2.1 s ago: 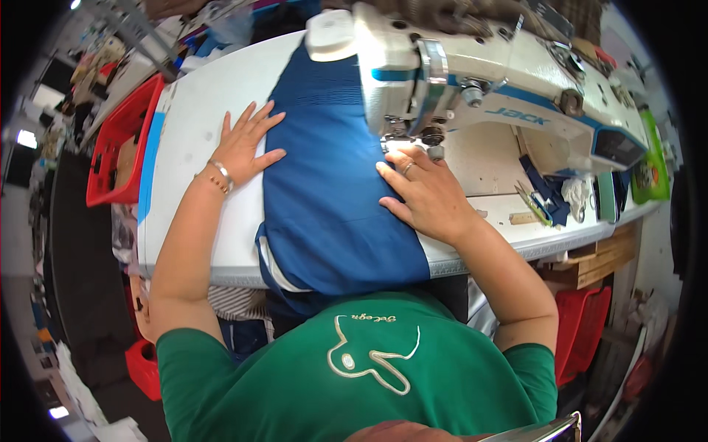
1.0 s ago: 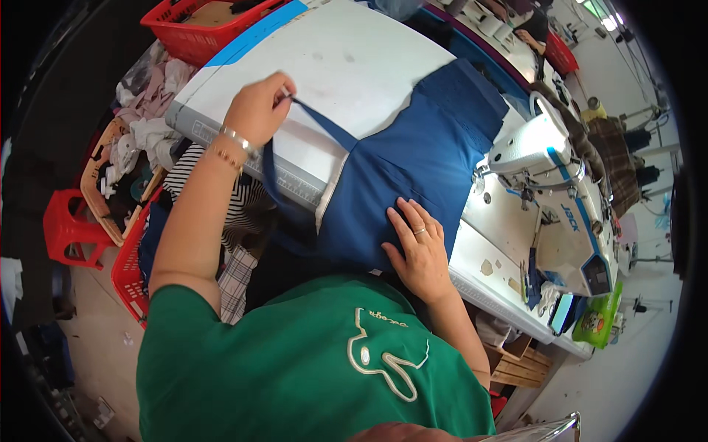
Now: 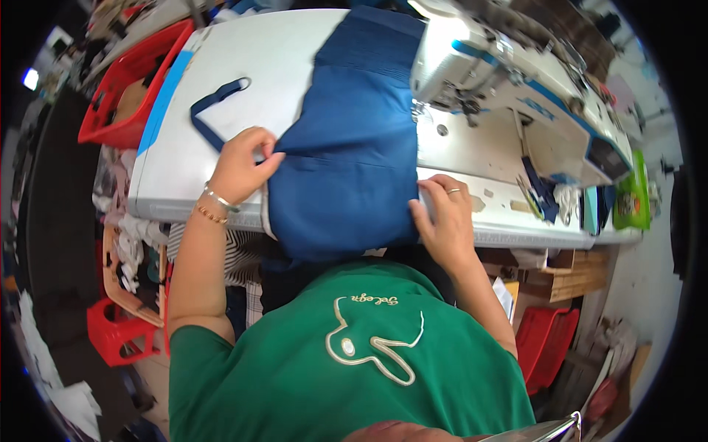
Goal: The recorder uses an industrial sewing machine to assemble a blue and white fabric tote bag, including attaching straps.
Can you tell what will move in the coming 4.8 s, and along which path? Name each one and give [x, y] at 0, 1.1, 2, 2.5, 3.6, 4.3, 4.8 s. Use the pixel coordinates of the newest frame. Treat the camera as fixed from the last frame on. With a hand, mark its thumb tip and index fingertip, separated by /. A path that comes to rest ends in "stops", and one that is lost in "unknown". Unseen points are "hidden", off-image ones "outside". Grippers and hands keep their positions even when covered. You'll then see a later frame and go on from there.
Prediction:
blue fabric tote bag with straps: [345, 166] [349, 149] [350, 150] [343, 157] [342, 138] stops
left hand: [281, 155]/[266, 151] [363, 194]/[367, 190] [322, 115]/[328, 88] [270, 152]/[266, 140] [390, 176]/[392, 167] [385, 186]/[397, 175] [374, 208]/[395, 181]
right hand: [416, 203]/[425, 185] [391, 199]/[385, 180] [421, 224]/[415, 194] [429, 223]/[420, 192] [413, 230]/[412, 203] stops

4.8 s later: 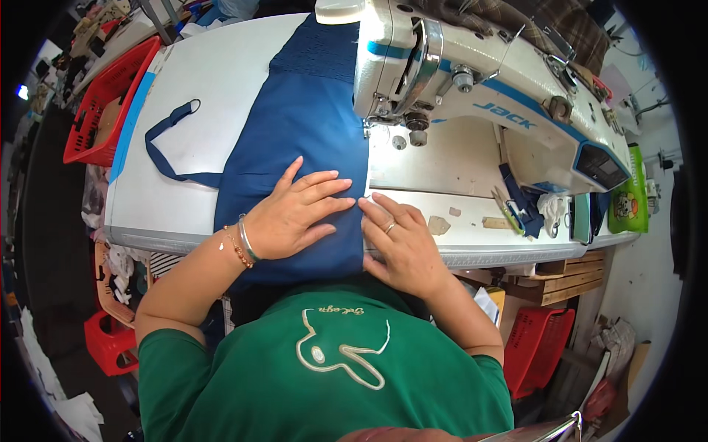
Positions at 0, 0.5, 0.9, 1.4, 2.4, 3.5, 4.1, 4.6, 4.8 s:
blue fabric tote bag with straps: [290, 155] [288, 134] [299, 124] [296, 148] [276, 151] [296, 150] [301, 151] [308, 159] [311, 156]
left hand: [328, 231]/[349, 202] [335, 198]/[356, 170] [336, 163]/[353, 141] [221, 209]/[208, 197] [205, 253]/[191, 249] [269, 225]/[269, 186] [318, 236]/[322, 223] [343, 235]/[350, 229] [342, 236]/[351, 230]
right hand: [370, 254]/[366, 226] [373, 223]/[371, 187] [373, 198]/[370, 160] [377, 250]/[365, 223] [399, 246]/[370, 229] [388, 254]/[366, 233] [364, 288]/[353, 268] [342, 293]/[338, 276] [341, 293]/[336, 276]

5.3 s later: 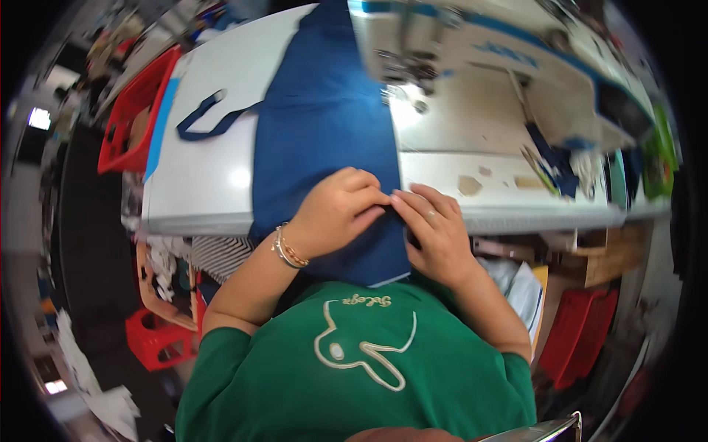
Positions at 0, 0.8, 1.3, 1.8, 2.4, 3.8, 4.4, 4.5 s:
blue fabric tote bag with straps: [323, 122] [322, 117] [319, 97] [320, 82] [322, 69] [338, 144] stops
left hand: [378, 213]/[385, 200] [367, 239]/[385, 213] [366, 210]/[382, 182] [361, 157]/[375, 136] [359, 139]/[372, 120] [353, 99]/[358, 86] [346, 103]/[354, 93] [346, 105]/[355, 96]
right hand: [411, 231]/[396, 195] [415, 239]/[397, 210] [418, 210]/[398, 177] [413, 162]/[390, 134] [407, 148]/[389, 120] [389, 110]/[396, 112] stops

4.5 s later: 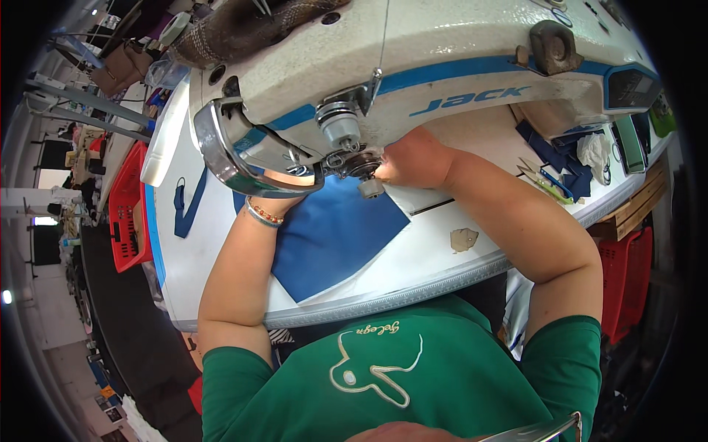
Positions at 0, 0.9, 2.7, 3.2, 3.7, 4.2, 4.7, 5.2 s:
blue fabric tote bag with straps: [319, 212] [314, 207] [270, 160] [265, 155] [234, 189] [242, 170] [247, 170] [240, 183]
left hand: [313, 164]/[319, 152] [310, 155]/[305, 142] [235, 200]/[226, 180] [256, 198]/[239, 178] [281, 283]/[264, 274] [289, 260]/[269, 252] [282, 257]/[272, 257] [278, 275]/[271, 271]
right hand: [356, 170]/[370, 164] [384, 139]/[388, 135] [395, 243]/[381, 206] [397, 241]/[378, 205] [301, 254]/[276, 252] [304, 224]/[297, 218] [301, 229]/[296, 221] [315, 257]/[293, 253]

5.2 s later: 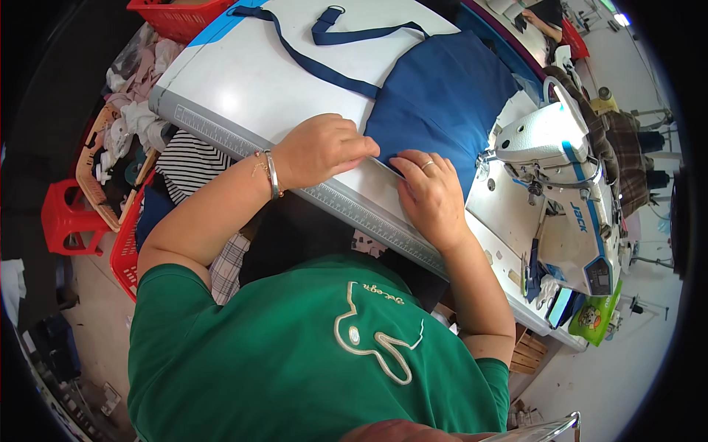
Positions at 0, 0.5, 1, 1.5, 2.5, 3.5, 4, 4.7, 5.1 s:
blue fabric tote bag with straps: [442, 94] [445, 98] [455, 110] [451, 108] [450, 92] [457, 77] [452, 71] [432, 74] [450, 100]
left hand: [355, 162]/[363, 154] [357, 173]/[359, 161] [367, 148]/[379, 144] [359, 146]/[384, 124] [374, 111]/[388, 93] [390, 92]/[399, 77] [398, 90]/[403, 79] [332, 98]/[319, 64] [414, 82]/[427, 65]
right hand: [404, 183]/[398, 164] [417, 221]/[422, 201] [448, 233]/[462, 215] [432, 244]/[448, 218] [445, 216]/[461, 186] [455, 197]/[470, 178] [437, 194]/[451, 167] [337, 179]/[347, 139] [358, 214]/[372, 178]

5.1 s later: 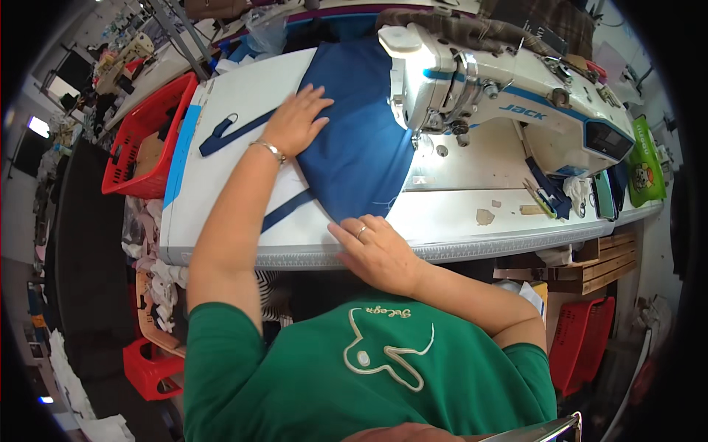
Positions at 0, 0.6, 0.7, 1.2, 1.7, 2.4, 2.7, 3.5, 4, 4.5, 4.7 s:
blue fabric tote bag with straps: [352, 116] [310, 190] [302, 186] [314, 187] [308, 187] [294, 186] [299, 175] [309, 150] [303, 139] [299, 128] [294, 128]
left hand: [324, 123]/[323, 101] [296, 191]/[289, 176] [359, 234]/[360, 220] [390, 251]/[388, 243] [396, 254]/[392, 242] [393, 248]/[411, 229] [392, 229]/[409, 211] [387, 213]/[406, 191] [387, 203]/[402, 173] [391, 178]/[394, 153] [391, 177]/[393, 153]
right hand: [344, 257]/[331, 225] [390, 267]/[377, 252] [403, 267]/[392, 254] [421, 257]/[421, 240] [421, 260]/[414, 245] [433, 261]/[424, 248] [433, 239]/[425, 229] [420, 202]/[418, 188] [417, 190]/[417, 171] stops

